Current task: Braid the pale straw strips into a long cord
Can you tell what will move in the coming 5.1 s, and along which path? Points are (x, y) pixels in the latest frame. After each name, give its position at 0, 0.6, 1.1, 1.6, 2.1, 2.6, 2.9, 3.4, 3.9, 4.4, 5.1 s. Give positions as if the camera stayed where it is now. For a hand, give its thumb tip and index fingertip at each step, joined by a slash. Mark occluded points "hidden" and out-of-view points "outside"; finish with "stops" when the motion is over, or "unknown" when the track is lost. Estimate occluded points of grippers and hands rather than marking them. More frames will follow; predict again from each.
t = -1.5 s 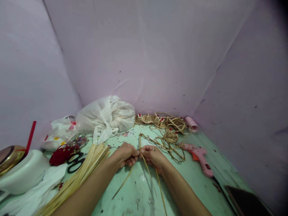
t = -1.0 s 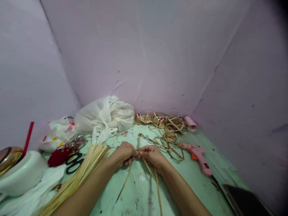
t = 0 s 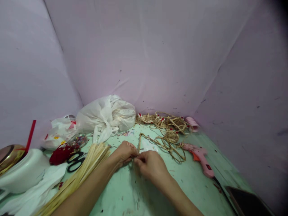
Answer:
pale straw strip: hidden hidden hidden hidden (97, 175) (128, 180) (129, 179) (120, 185) (120, 184) (122, 187) (126, 185)
left hand: (138, 154)/(136, 155) (135, 157)/(135, 160) (130, 148)/(130, 151) (107, 160)/(106, 161) (110, 156)/(110, 158) (134, 152)/(133, 155) (136, 154)/(135, 156) (135, 155)/(131, 158) (137, 153)/(133, 154) stops
right hand: (139, 157)/(139, 162) (139, 153)/(139, 157) (138, 153)/(138, 158) (138, 153)/(139, 158) (138, 153)/(139, 158) (139, 151)/(141, 154) (139, 152)/(140, 154) (139, 152)/(139, 156) (138, 153)/(138, 158) (139, 153)/(137, 157) (138, 153)/(136, 157)

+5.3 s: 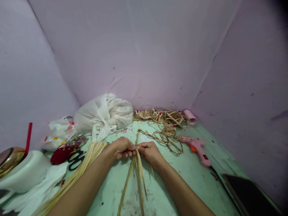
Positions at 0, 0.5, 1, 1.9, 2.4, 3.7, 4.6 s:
right hand: (136, 148)/(135, 153) (136, 148)/(136, 152) (137, 150)/(139, 151) (141, 151)/(140, 154) (136, 158)/(134, 159) (137, 151)/(137, 153) (136, 150)/(137, 154)

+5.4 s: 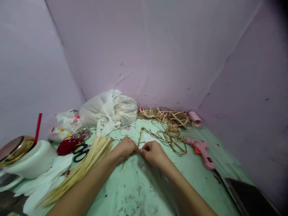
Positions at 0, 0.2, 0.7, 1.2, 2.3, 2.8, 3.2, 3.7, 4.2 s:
left hand: (138, 150)/(135, 150) (138, 148)/(136, 149) (139, 146)/(137, 147) (139, 148)/(135, 149) (143, 146)/(142, 146) (141, 147)/(140, 149) (141, 146)/(139, 147) (140, 149)/(141, 151) (137, 148)/(139, 151)
right hand: (142, 151)/(142, 154) (147, 148)/(145, 148) (144, 142)/(144, 140) (142, 149)/(142, 147) (140, 144)/(143, 145) (139, 149)/(142, 150) (139, 149)/(141, 150) (142, 148)/(144, 150) (141, 148)/(144, 153)

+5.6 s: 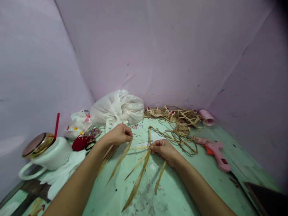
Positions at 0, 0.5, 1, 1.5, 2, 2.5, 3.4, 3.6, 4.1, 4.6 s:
pale straw strip: (120, 161) (134, 155) (136, 169) (132, 169) (155, 176) (168, 176) hidden hidden hidden hidden
left hand: (131, 140)/(132, 143) (145, 149)/(146, 151) (148, 150)/(149, 153) (150, 149)/(147, 146) (153, 149)/(149, 150) (154, 148)/(148, 151) (151, 148)/(148, 152) (149, 150)/(148, 152) (149, 149)/(148, 150) (149, 149)/(148, 150)
right hand: (150, 148)/(152, 151) (150, 148)/(152, 151) (150, 148)/(151, 150) (151, 146)/(152, 147) (150, 145)/(154, 148) (149, 147)/(153, 149) (150, 148)/(153, 151) (153, 149)/(158, 153) (150, 155)/(149, 159) (150, 149)/(152, 151)

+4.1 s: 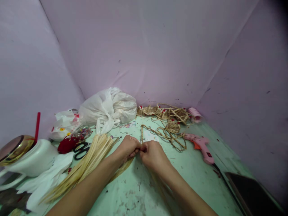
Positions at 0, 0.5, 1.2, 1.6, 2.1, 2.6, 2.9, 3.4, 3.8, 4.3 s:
left hand: (141, 148)/(140, 149) (141, 148)/(139, 149) (133, 145)/(133, 146) (132, 158)/(131, 159) (130, 158)/(131, 160) (129, 163)/(131, 162) (131, 162)/(131, 164) (138, 154)/(133, 158) (137, 156)/(135, 160) (145, 154)/(143, 157)
right hand: (142, 153)/(141, 158) (142, 147)/(143, 149) (142, 146)/(143, 149) (141, 146)/(143, 149) (142, 146)/(143, 150) (141, 147)/(143, 151) (141, 146)/(143, 151) (141, 146)/(143, 150) (140, 147)/(142, 150) (142, 147)/(144, 150)

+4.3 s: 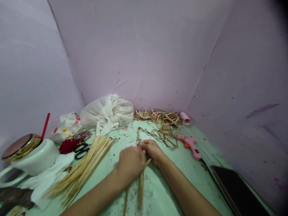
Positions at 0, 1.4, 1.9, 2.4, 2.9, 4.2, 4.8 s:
left hand: (141, 151)/(140, 155) (136, 150)/(135, 150) (136, 149)/(133, 149) (134, 152)/(133, 154) unknown
right hand: (139, 146)/(140, 148) (135, 159)/(135, 158) (138, 146)/(137, 150) (138, 150)/(140, 152) (137, 149)/(139, 150) (141, 153)/(139, 152) (137, 160)/(135, 160)

